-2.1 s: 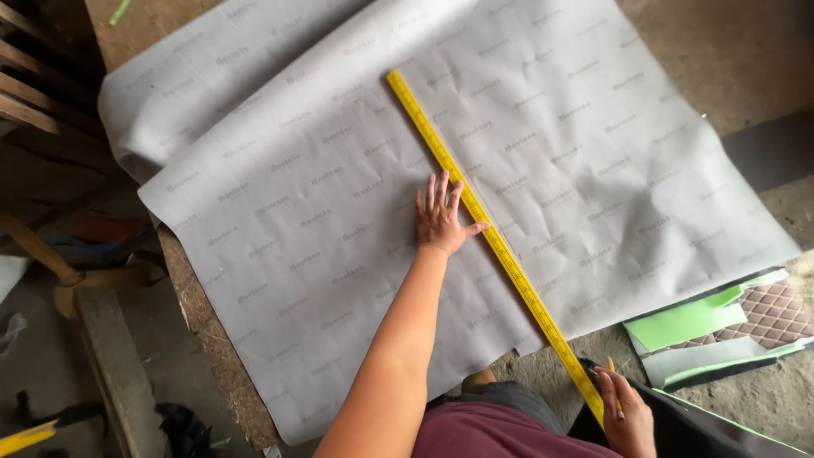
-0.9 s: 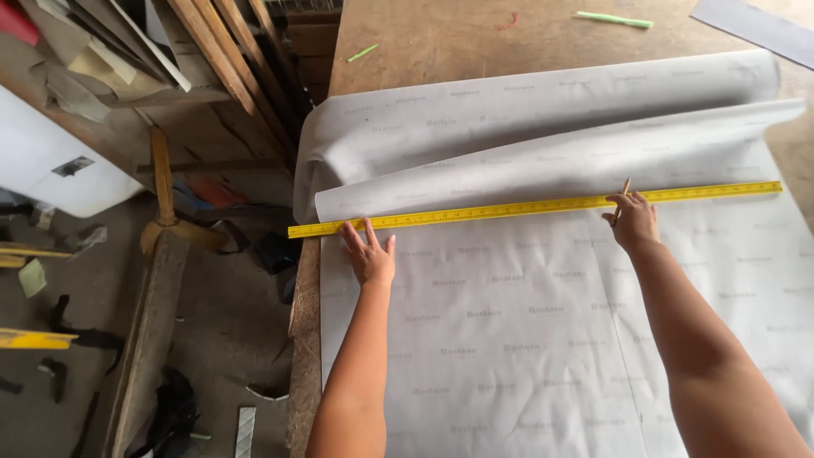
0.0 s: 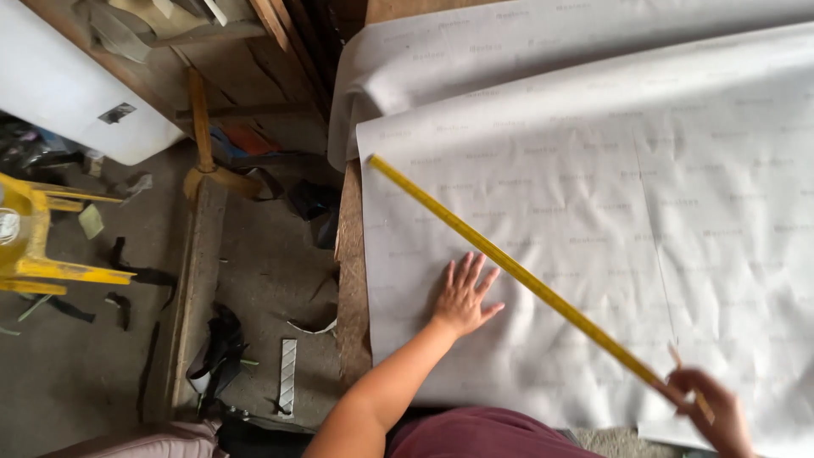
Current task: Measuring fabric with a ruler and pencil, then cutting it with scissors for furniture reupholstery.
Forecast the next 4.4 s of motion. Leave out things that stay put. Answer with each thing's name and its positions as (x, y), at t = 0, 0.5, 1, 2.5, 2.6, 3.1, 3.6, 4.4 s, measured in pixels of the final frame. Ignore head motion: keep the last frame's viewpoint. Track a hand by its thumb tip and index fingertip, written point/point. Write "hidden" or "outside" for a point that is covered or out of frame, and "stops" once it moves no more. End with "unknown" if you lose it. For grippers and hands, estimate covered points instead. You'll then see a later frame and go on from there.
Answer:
yellow ruler: (560, 305) (466, 327) (460, 317) (464, 297) (464, 291) (464, 291) (479, 325) (615, 151)
orange pencil: (689, 382) outside outside (518, 164) (492, 128) (479, 139) (563, 136) (701, 131)
left hand: (504, 305)/(498, 266) (464, 306)/(468, 263) (461, 304)/(463, 265) (465, 323)/(463, 272) (467, 322)/(465, 272) (466, 321)/(464, 272) (473, 306)/(469, 264) (444, 180)/(399, 178)
right hand: (668, 391)/(668, 381) (479, 457)/outside outside/(484, 454) (501, 158)/(502, 163) (481, 127)/(483, 129) (473, 143)/(471, 142) unknown

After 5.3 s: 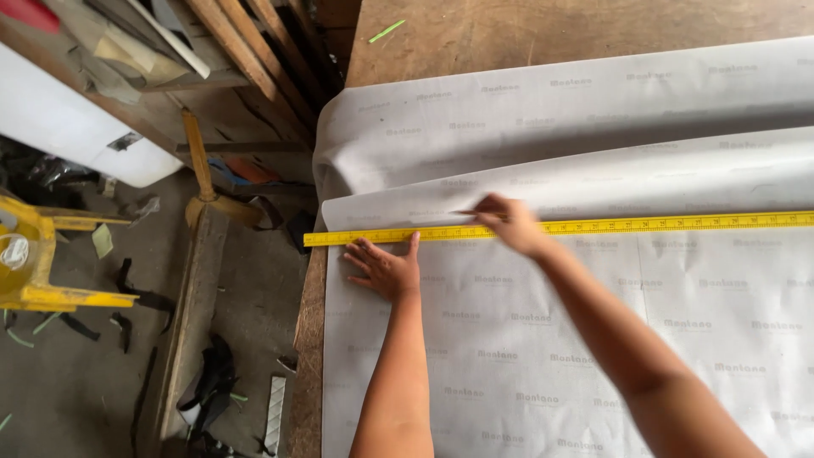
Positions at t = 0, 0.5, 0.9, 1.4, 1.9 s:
yellow ruler: (585, 226) (584, 228) (610, 241) outside outside
orange pencil: (481, 212) (530, 213) (661, 226) outside outside
left hand: (418, 236)/(359, 239) (414, 239)/(355, 241) (407, 243)/(352, 240) (476, 439)/(457, 397) outside/(481, 427)
right hand: (482, 215)/(476, 208) (523, 214)/(522, 219) (643, 251)/(648, 236) outside outside

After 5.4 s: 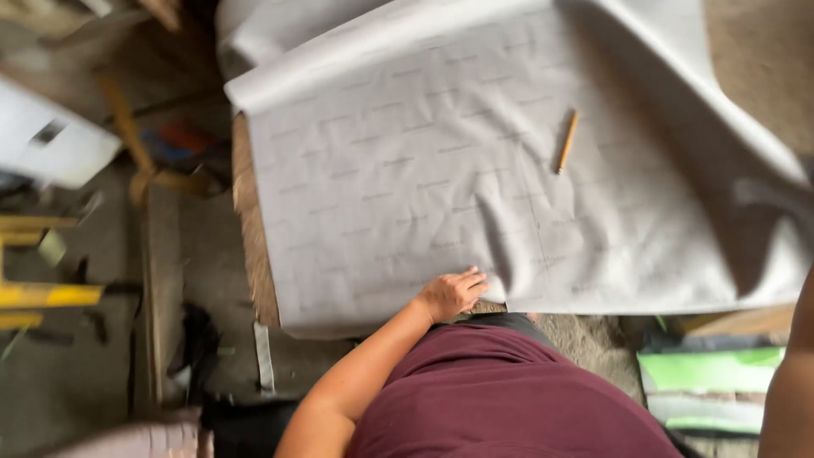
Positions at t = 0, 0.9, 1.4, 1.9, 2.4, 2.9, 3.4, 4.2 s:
scissors with maroon handles: hidden (455, 347) (456, 341) (473, 320) (489, 325) (507, 356) (524, 370) (540, 328)
large grey fabric sheet: (490, 159) (444, 145) (450, 150) (452, 153) (452, 150) (440, 153) (450, 171) (467, 177)
left hand: (475, 300)/(490, 285) (477, 302)/(482, 298) (484, 306)/(490, 303) (478, 308)/(479, 305) (468, 305)/(469, 303) (484, 324)/(489, 306) (512, 315)/(503, 323) (519, 330)/(512, 332)
right hand: (793, 282)/(768, 292) (474, 337)/(448, 327) (478, 334)/(450, 319) (496, 314)/(466, 298) (535, 306)/(495, 292) (498, 345)/(499, 343) (512, 367)/(511, 362) (529, 316)/(528, 340)

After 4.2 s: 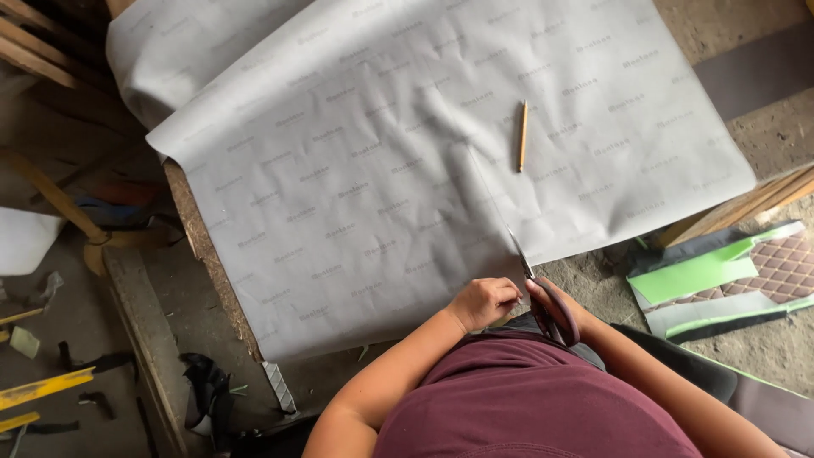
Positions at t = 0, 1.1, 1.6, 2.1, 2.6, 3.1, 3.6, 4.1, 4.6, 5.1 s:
scissors with maroon handles: (539, 290) (516, 225) (494, 176) (470, 134) (453, 108) (445, 84) (483, 21) (466, 23) (444, 34) (411, 53)
large grey fabric sheet: (426, 159) (434, 127) (433, 111) (421, 91) (409, 62) (402, 50) (420, 38) (410, 40) (396, 44) (381, 55)
left hand: (519, 298)/(513, 302) (512, 281)/(503, 240) (482, 285)/(486, 254) (456, 291)/(461, 264) (431, 299)/(448, 277) (440, 311)/(457, 291) (467, 193)/(450, 181) (491, 166)/(467, 135) stops
right hand: (525, 282)/(531, 305) (505, 210)/(512, 229) (474, 163)/(486, 189) (451, 117)/(463, 143) (438, 98)/(443, 108) (426, 68)/(438, 99) (468, 43)/(497, 36) (468, 41)/(468, 50) (443, 58)/(456, 55) (409, 68)/(418, 74)

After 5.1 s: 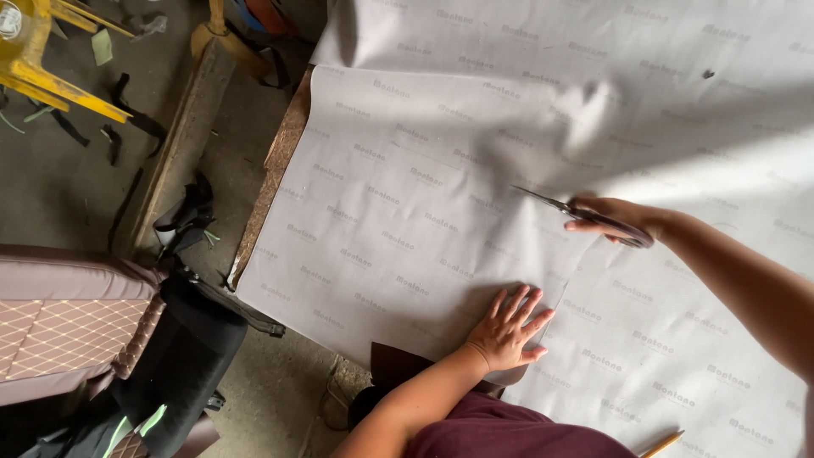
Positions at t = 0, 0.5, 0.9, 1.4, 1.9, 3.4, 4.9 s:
scissors with maroon handles: (585, 214) (540, 197) (506, 189) (469, 177) (416, 160) (646, 386) (646, 386)
large grey fabric sheet: (560, 172) (542, 163) (537, 155) (523, 134) (496, 114) (682, 343) (682, 343)
cut rectangle of grey fabric: hidden hidden hidden hidden hidden (426, 257) (422, 193)
left hand: (546, 349)/(554, 309) (546, 351)/(554, 310) (547, 351)/(554, 310) (551, 351)/(556, 308) (556, 353)/(559, 308) (355, 172)/(319, 154) (509, 244)/(526, 211)
right hand: (569, 218)/(572, 224) (532, 214)/(548, 205) (497, 203)/(516, 202) (462, 188)/(480, 185) (419, 168)/(435, 165) (572, 312)/(602, 310) (499, 354)/(502, 354)

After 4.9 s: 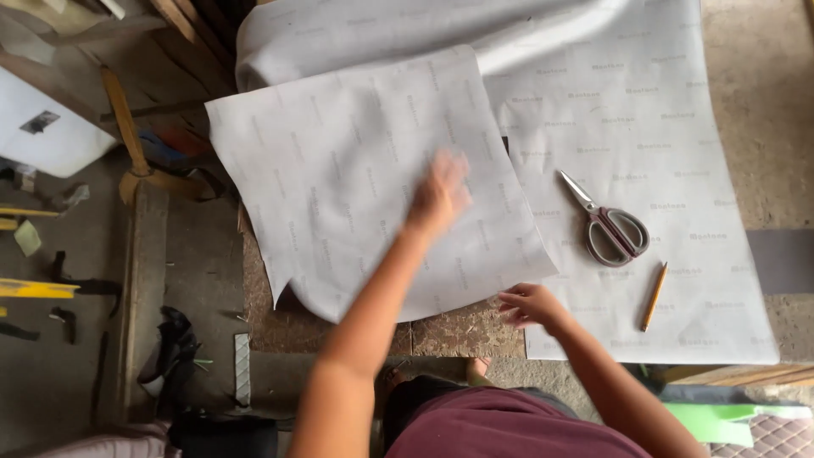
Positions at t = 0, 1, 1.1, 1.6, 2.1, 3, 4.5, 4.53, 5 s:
scissors with maroon handles: (605, 223) (591, 369) (585, 368) (580, 349) (572, 341) (568, 313) (616, 269) (616, 269) hidden
cut rectangle of grey fabric: (375, 184) (385, 196) (384, 194) (390, 205) (390, 213) (404, 235) (413, 313) (408, 315) outside
left hand: (461, 191)/(459, 157) (523, 292)/(533, 283) (524, 293)/(530, 287) (534, 314)/(538, 310) (535, 328)/(538, 324) (548, 357)/(546, 355) outside outside outside
right hand: (505, 291)/(508, 294) (566, 342)/(560, 353) (558, 344)/(555, 352) (552, 328)/(554, 336) (550, 322)/(550, 336) (545, 288)/(552, 303) (539, 218)/(545, 219) (531, 225)/(543, 219) outside

